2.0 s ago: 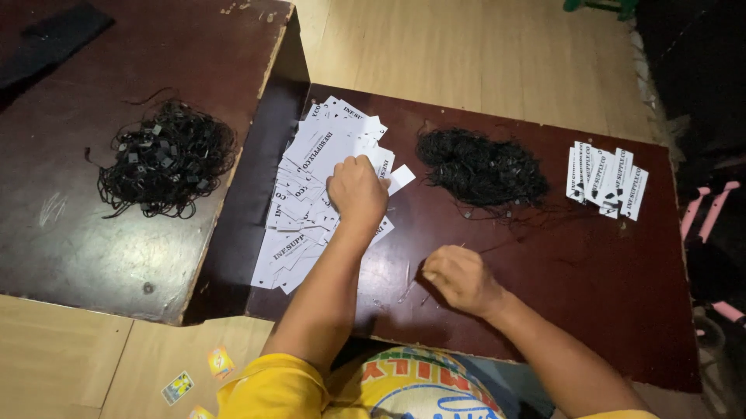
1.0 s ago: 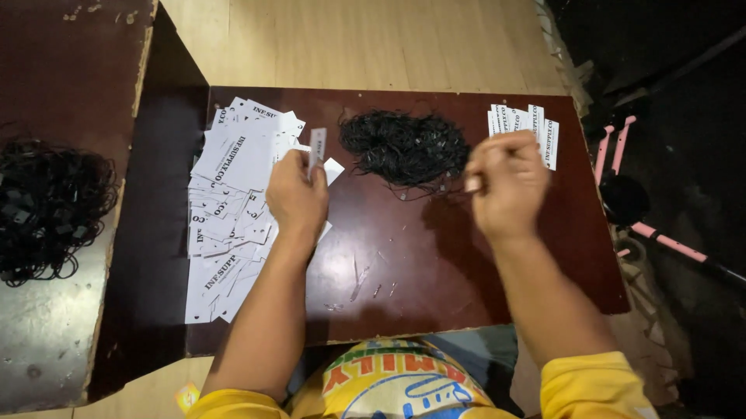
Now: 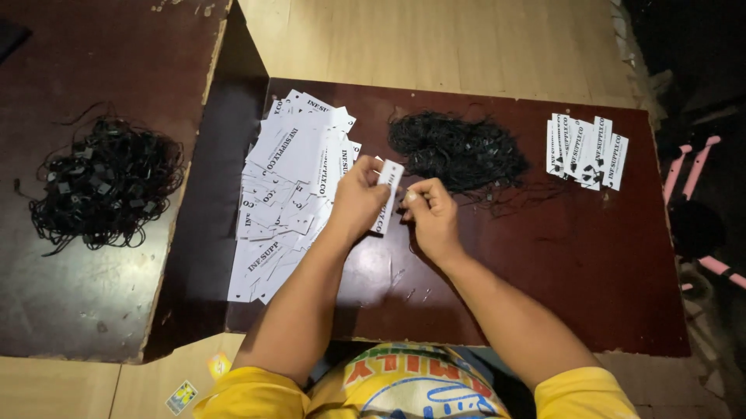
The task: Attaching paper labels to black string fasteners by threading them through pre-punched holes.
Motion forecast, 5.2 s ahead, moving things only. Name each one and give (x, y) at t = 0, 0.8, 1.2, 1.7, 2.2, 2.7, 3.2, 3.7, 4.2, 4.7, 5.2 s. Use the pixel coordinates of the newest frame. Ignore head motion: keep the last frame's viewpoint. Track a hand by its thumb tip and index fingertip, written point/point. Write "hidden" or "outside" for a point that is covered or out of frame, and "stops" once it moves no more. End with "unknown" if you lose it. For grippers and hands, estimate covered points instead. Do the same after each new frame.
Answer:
white printed paper label: (387, 196) (381, 193) (384, 200) (400, 206) (405, 214) (399, 224) (401, 227) (395, 225) (438, 150) (463, 138) (480, 133)
black string fastener: (407, 214) (411, 224) (409, 217) (417, 212) (420, 208) (416, 209) (414, 208) (406, 214) (427, 205) (443, 200) (461, 195)
left hand: (386, 193)/(391, 173) (389, 190)/(397, 173) (397, 189)/(409, 175) (405, 193)/(416, 177) (416, 199)/(423, 185) (416, 197)/(420, 191) (412, 195)/(414, 195) (400, 187)/(406, 193) (349, 155)/(351, 163) (375, 166)/(371, 172) (419, 200)/(417, 204)
right hand: (411, 194)/(410, 192) (415, 193)/(414, 191) (417, 191)/(416, 188) (425, 191)/(424, 192) (427, 190)/(427, 192) (422, 195)/(420, 196) (418, 195)/(415, 196) (410, 203)/(407, 195) (442, 179)/(441, 182) (460, 168)/(459, 172) (478, 165)/(475, 169)

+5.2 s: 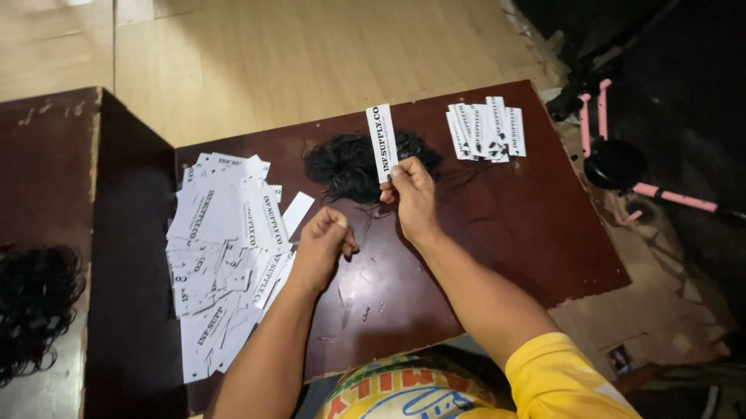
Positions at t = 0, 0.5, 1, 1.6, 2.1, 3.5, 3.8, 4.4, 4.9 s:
white printed paper label: (381, 142) (469, 132) (527, 128) (520, 126) (519, 128) stops
black string fastener: (386, 203) (449, 186) (505, 177) (506, 173) (508, 178) (506, 188) stops
black string fastener: hidden hidden hidden hidden hidden hidden (370, 210) (398, 208) (423, 202)
left hand: (345, 220)/(345, 224) (365, 229)/(364, 229) (338, 216)/(337, 216) (344, 220)/(343, 221) (345, 222)/(345, 221) (348, 223)/(346, 220) (360, 229)/(361, 220) (394, 209)/(391, 207) (416, 212)/(414, 199)
right hand: (393, 170)/(391, 175) (469, 162)/(469, 161) (524, 160)/(525, 156) (524, 149)/(529, 140) (523, 153)/(533, 140) (378, 209)/(390, 212) (379, 210)/(391, 208) (405, 208)/(404, 206) (431, 201)/(430, 196)

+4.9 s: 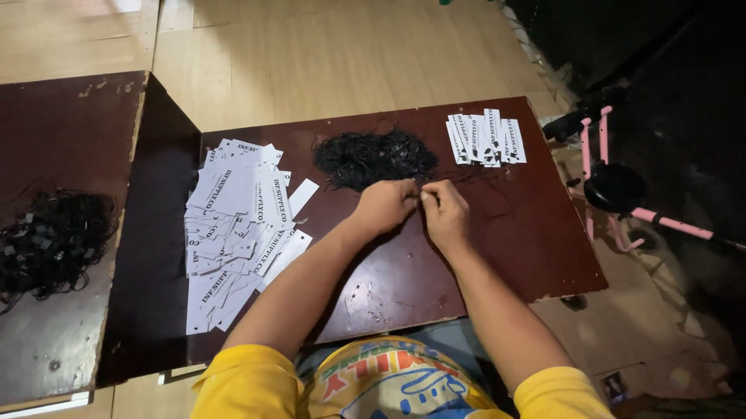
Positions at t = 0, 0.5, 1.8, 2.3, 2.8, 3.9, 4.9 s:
black string fastener: (420, 193) (409, 187) (371, 200) (371, 201) (366, 202) (320, 232) (327, 228)
left hand: (412, 202)/(412, 192) (361, 174)/(354, 179) (350, 211)/(344, 211) (347, 211)/(341, 212) (342, 212)/(333, 217) (313, 217)/(303, 189) (276, 213)/(254, 210)
right hand: (426, 192)/(426, 187) (446, 187)/(446, 183) unknown

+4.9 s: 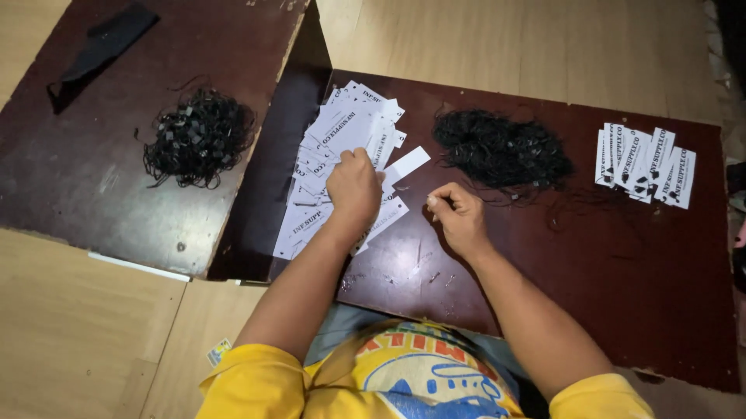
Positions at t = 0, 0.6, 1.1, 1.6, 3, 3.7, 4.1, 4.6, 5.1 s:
white printed paper label: (378, 144) (362, 126) (411, 146) (423, 154) (426, 163) (425, 162) (424, 168) (423, 184) (425, 184)
black string fastener: (429, 212) (430, 209) (434, 202) (438, 203) (439, 184) stops
left hand: (380, 177)/(362, 167) (348, 148)/(345, 154) (406, 167)/(403, 160) (417, 168)/(418, 152) (424, 173)/(429, 142) (431, 174)/(433, 141) (430, 182)/(428, 150) (430, 181)/(436, 159) (431, 186)/(440, 161)
right hand: (431, 198)/(430, 202) (430, 197)/(428, 200) (439, 192)/(436, 192) (444, 195)/(440, 196) (450, 169)/(446, 171) stops

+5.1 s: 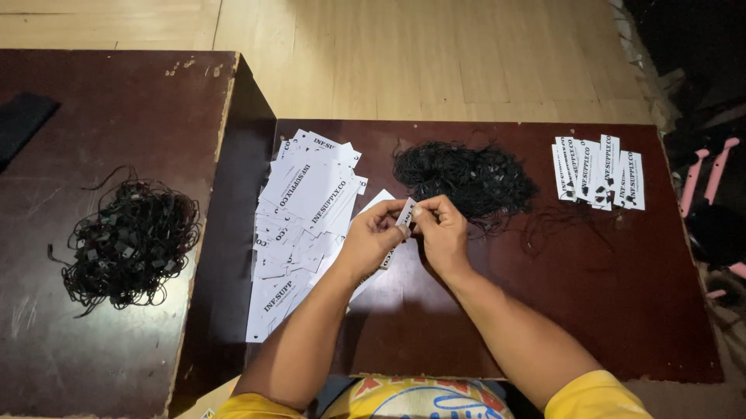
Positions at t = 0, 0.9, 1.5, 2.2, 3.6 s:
white printed paper label: (397, 230) (398, 245) (391, 252) (444, 161) (643, 178)
black string fastener: (414, 223) (413, 228) (404, 235) (445, 217) (604, 226)
left hand: (405, 234)/(409, 205) (401, 218)/(411, 214) (400, 220)/(406, 226) (347, 194)/(346, 199) (435, 264)/(438, 252)
right hand: (417, 211)/(415, 211) (416, 218)/(414, 219) (406, 228)/(407, 206) (463, 188)/(462, 192) (635, 213)/(644, 214)

